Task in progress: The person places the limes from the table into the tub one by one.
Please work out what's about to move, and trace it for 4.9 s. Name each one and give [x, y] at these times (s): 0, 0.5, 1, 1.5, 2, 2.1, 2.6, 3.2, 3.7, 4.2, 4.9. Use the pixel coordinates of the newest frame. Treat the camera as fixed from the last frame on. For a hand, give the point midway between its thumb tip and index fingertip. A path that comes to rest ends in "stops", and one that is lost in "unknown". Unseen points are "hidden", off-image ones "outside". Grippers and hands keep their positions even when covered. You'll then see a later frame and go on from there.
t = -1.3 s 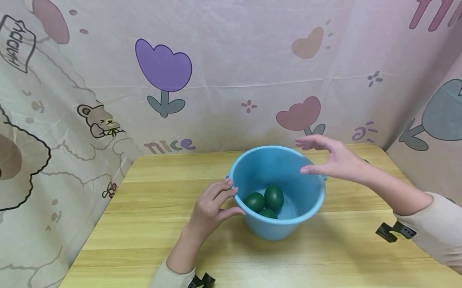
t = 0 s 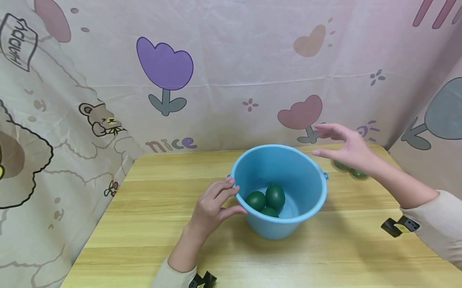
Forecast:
right hand: [312, 140] [318, 135] [326, 130] [333, 128] [340, 127] [341, 127] [342, 127] [346, 129] [351, 132] [354, 136] [359, 143]

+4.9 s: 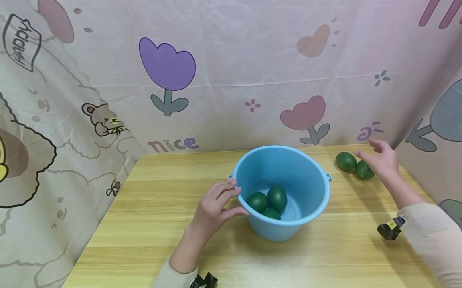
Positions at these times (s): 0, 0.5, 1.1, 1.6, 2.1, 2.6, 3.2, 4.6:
green lime: [365, 170] [365, 170] [365, 169] [366, 168] [370, 173] [372, 177] [369, 180] [364, 182]
right hand: [363, 145] [363, 152] [361, 159] [361, 165] [366, 172] [367, 175] [363, 181] [355, 182]

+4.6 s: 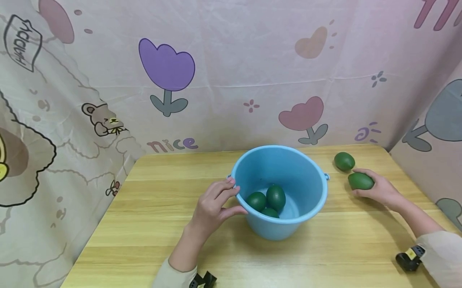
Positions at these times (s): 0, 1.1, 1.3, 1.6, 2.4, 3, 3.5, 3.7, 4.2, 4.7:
green lime: [361, 182] [356, 180] [357, 178] [360, 173] [359, 158] [346, 151] [334, 150] [328, 151] [316, 155] [306, 161]
right hand: [352, 182] [345, 181] [346, 179] [348, 175] [346, 159] [335, 154] [322, 153] [316, 154] [303, 159] [294, 166]

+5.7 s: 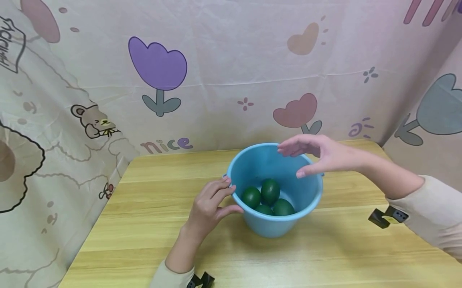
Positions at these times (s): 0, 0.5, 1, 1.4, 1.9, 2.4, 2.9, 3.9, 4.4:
right hand: [286, 163] [289, 157] [295, 151] [300, 144] [307, 138] [315, 137] [322, 134] [332, 127] [337, 125]

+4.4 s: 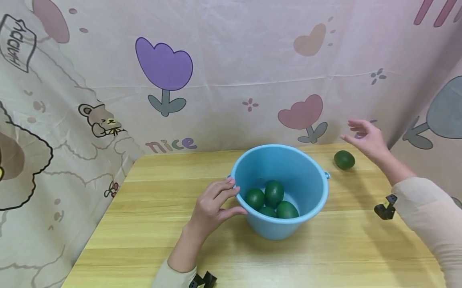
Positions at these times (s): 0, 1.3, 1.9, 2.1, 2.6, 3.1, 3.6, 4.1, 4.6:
green lime: [344, 160] [344, 160] [344, 160] [344, 160] [343, 158] [341, 158] [340, 160] [339, 167] [339, 170]
right hand: [344, 127] [344, 134] [344, 142] [343, 146] [339, 151] [337, 155] [336, 157] [333, 164] [331, 170]

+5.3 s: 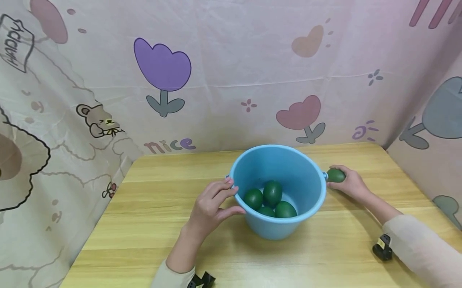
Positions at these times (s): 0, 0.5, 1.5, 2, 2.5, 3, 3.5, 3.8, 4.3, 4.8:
green lime: [336, 176] [335, 180] [334, 186] [336, 185] [339, 182] [341, 171] [343, 160] [342, 153] [337, 143] [323, 144]
right hand: [327, 176] [326, 181] [326, 188] [325, 189] [329, 185] [331, 175] [332, 162] [330, 155] [324, 146] [310, 147]

